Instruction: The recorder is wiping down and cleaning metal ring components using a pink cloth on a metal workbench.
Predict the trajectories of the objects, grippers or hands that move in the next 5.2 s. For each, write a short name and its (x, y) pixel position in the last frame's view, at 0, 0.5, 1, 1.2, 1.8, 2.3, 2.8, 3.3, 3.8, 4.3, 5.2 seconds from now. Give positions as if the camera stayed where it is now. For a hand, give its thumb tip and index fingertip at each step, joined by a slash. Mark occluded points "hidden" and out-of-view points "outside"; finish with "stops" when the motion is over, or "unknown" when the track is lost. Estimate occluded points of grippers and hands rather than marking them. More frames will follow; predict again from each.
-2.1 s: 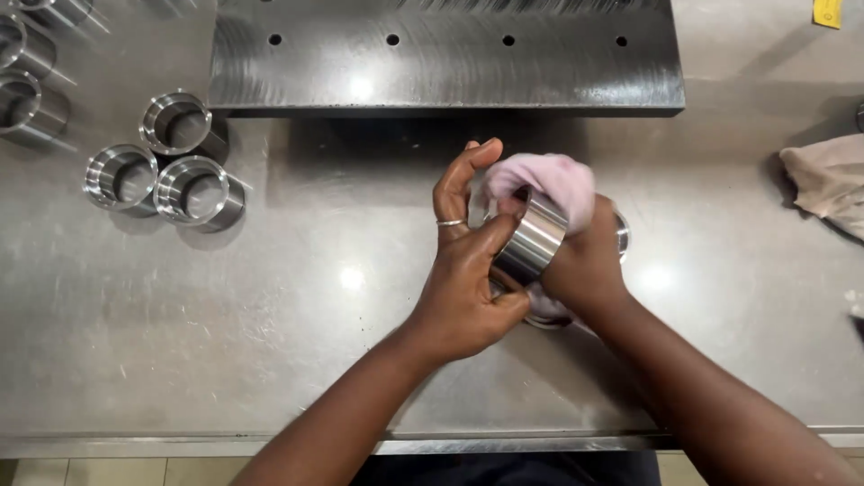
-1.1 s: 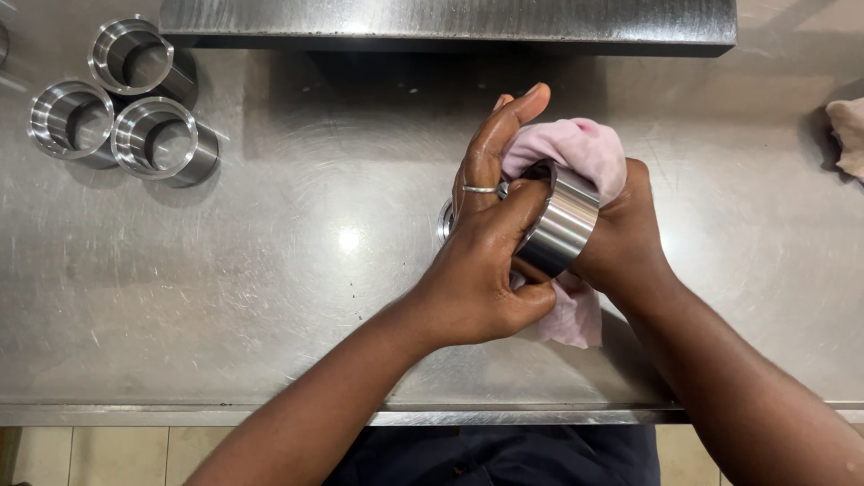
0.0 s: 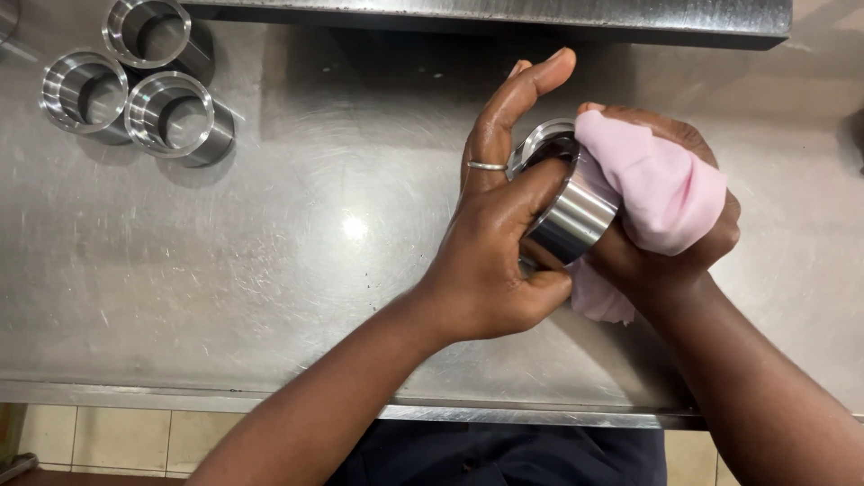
pink cloth: (653, 186) (648, 170) (634, 183) (636, 196) (838, 155) outside (848, 141) (574, 294) (620, 143) (634, 150) (653, 158)
steel ring: (567, 212) (560, 196) (560, 219) (572, 190) outside outside outside hidden hidden hidden hidden
steel ring: (178, 119) (178, 119) (178, 119) (178, 119) (178, 119) (178, 119) (508, 177) (602, 210) (606, 209) (603, 217) (606, 223)
left hand: (566, 245)/(568, 231) (553, 233)/(562, 222) (558, 257)/(577, 221) (527, 222)/(550, 183) (449, 146)/(456, 119) (223, 127)/(176, 101) (527, 222)/(503, 107) (587, 272)/(617, 196) (601, 274)/(624, 221) (607, 277)/(614, 214) (598, 271)/(607, 233)
right hand: (556, 167)/(588, 118) (617, 224)/(604, 127) (610, 229)/(585, 148) (642, 217)/(637, 163) outside outside (793, 122)/(856, 50) (546, 202)/(544, 176) (566, 184)/(567, 162) (571, 187)/(574, 155) (578, 184)/(587, 150)

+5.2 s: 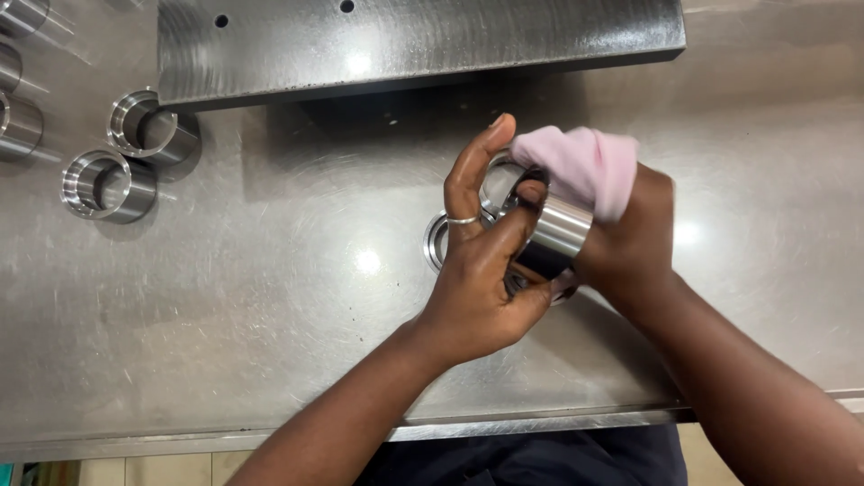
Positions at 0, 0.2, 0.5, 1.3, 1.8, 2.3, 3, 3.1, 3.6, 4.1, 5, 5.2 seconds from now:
pink cloth: (583, 165) (588, 176) (561, 162) (574, 181) (567, 183) (575, 161) (542, 180) (532, 155) (639, 234) (601, 159) (523, 165) (517, 167)
steel ring: (548, 229) (546, 231) (556, 230) (538, 238) (536, 240) (538, 227) (474, 202) (517, 201) (627, 165) (548, 180) hidden hidden
steel ring: (108, 186) (108, 186) (108, 186) (108, 186) (108, 186) (108, 186) (108, 186) (108, 186) (108, 186) (108, 186) (505, 238) (511, 238)
left hand: (559, 272)/(558, 237) (548, 270)/(551, 245) (567, 273)/(565, 261) (562, 280)/(556, 245) (559, 281)/(554, 245) (558, 272)/(550, 212) (467, 238)/(490, 159) (552, 279)/(523, 175) (500, 222)/(486, 197) (163, 186)/(84, 185) (520, 276)/(532, 193) (523, 282)/(543, 192)
right hand: (521, 197)/(526, 165) (521, 197)/(535, 154) (518, 209)/(517, 193) (507, 208)/(523, 177) (510, 202)/(523, 169) (520, 201)/(517, 178) (491, 260)/(511, 148) (538, 193)/(499, 154) (659, 113)/(605, 153) (549, 166)/(569, 141) (490, 196)/(486, 180) (492, 201)/(487, 180)

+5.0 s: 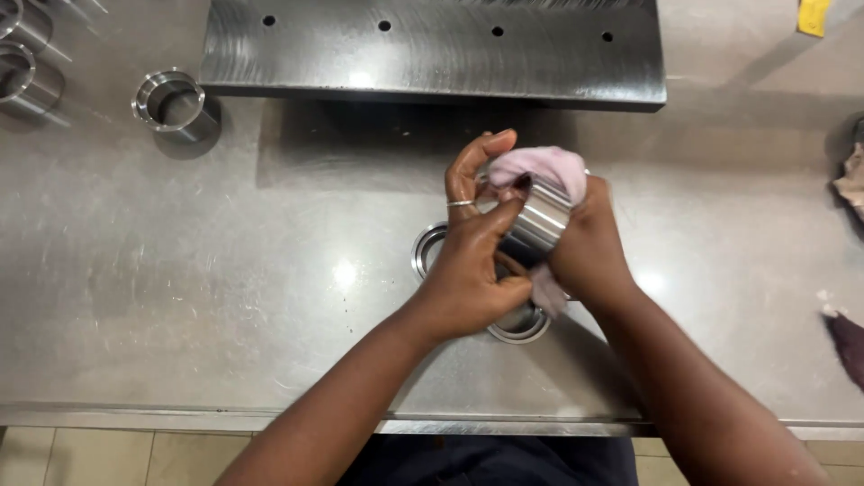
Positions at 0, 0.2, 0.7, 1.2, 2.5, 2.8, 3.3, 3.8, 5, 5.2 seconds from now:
pink cloth: (543, 173) (538, 174) (526, 186) (566, 176) (566, 173) (564, 177) (567, 176) (534, 207) (551, 279) (641, 248)
steel ring: (533, 223) (539, 223) (545, 228) (544, 233) (552, 232) (547, 229) (550, 230) (484, 197) (568, 205) (626, 184)
left hand: (532, 270)/(550, 196) (535, 276)/(561, 195) (542, 278)/(565, 221) (547, 280)/(563, 228) (538, 274)/(558, 252) (537, 276)/(571, 228) (540, 277)/(572, 234) (461, 187)/(503, 179) (562, 276)/(565, 256) (527, 256)/(524, 246)
right hand: (511, 197)/(508, 184) (513, 201)/(509, 184) (519, 204)/(520, 186) (515, 203)/(517, 183) (517, 201)/(519, 180) (518, 199)/(518, 179) (518, 202)/(514, 184) (497, 220)/(515, 183) (636, 163)/(540, 176) (621, 189)/(632, 175)

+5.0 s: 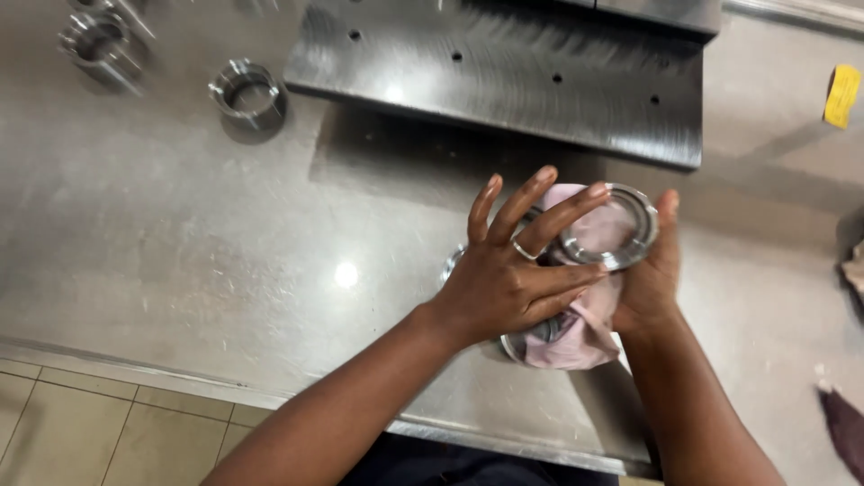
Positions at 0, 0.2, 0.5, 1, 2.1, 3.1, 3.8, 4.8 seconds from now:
pink cloth: (574, 297) (667, 280) (671, 310) (669, 299) (559, 310) (514, 287) (569, 336) (503, 418)
steel ring: (609, 227) (663, 215) (652, 262) (648, 266) (647, 250) stops
steel ring: (247, 94) (247, 94) (247, 94) (247, 94) (519, 348) (522, 335) (509, 347) (528, 309)
left hand: (589, 295)/(595, 276) (557, 271)/(555, 260) (540, 283)/(545, 279) (333, 159)/(312, 109) (520, 396)/(530, 345) (515, 376)/(527, 348) (515, 385)/(525, 358) (570, 382)/(557, 279)
right hand: (678, 195)/(579, 194) (658, 219)/(667, 206) (650, 233)/(657, 233) (646, 215)/(647, 220) (497, 318)/(500, 302) (500, 308)/(500, 290) (499, 299)/(523, 273) (604, 305)/(525, 268)

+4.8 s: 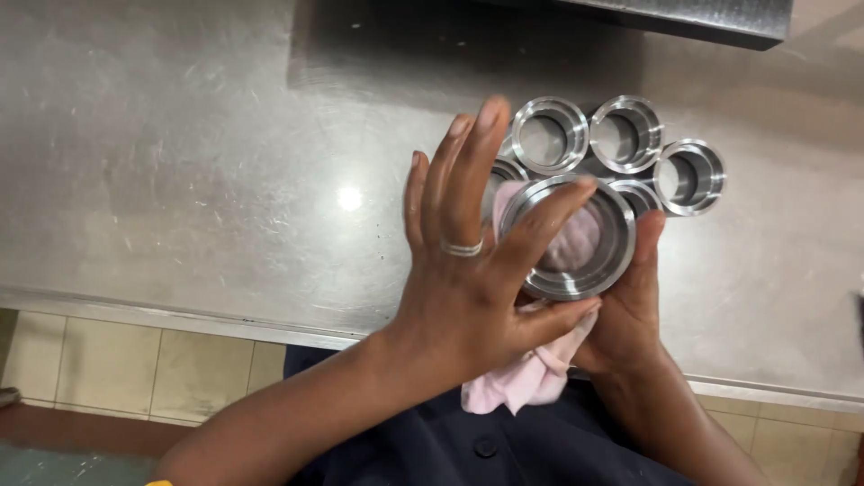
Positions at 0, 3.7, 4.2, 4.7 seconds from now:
steel ring: outside outside outside (300, 166)
steel ring: outside outside outside (173, 75)
steel ring: outside outside outside (119, 157)
steel ring: outside outside outside (274, 81)
left hand: (606, 320)/(599, 201) outside outside (312, 161)/(266, 126)

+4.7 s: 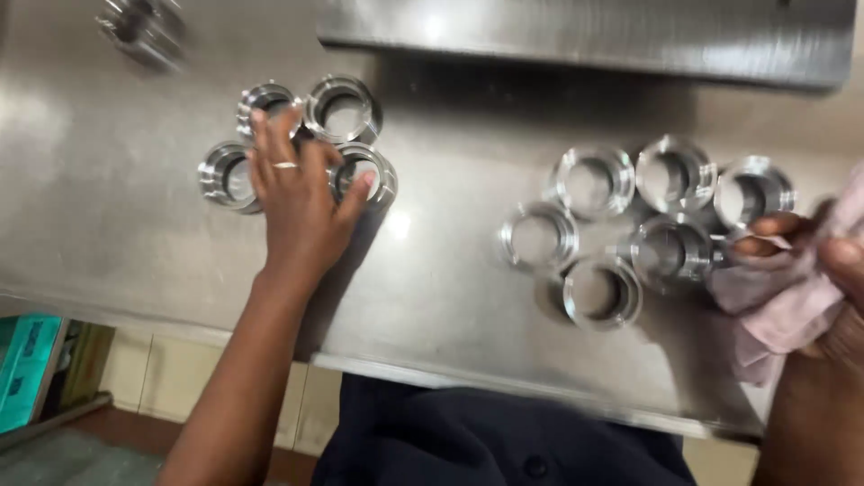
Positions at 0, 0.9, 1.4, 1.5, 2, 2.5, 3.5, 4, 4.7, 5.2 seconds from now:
pink cloth: hidden (613, 271) (593, 261) (560, 266) (550, 267) (581, 267) (579, 344) (730, 315) (689, 349) (631, 279)
steel ring: (362, 178) (576, 331) (577, 331) (574, 333) (563, 332) (563, 330) (602, 316) (681, 324) (675, 268) (675, 268)
steel ring: (270, 112) (303, 150) (303, 150) (303, 150) (303, 150) (303, 150) (303, 150) (303, 150) (511, 289) (566, 338)
steel ring: (232, 175) (263, 196) stops
steel ring: (342, 111) (360, 138) stops
left hand: (371, 174)/(335, 148) (582, 373)/(572, 311) (568, 373)/(569, 348) (570, 378)/(579, 344) (549, 369)/(546, 358) (561, 364)/(557, 353) (625, 425)/(619, 297) (371, 200)/(339, 152) (528, 336)/(492, 214) (577, 371)/(577, 335)

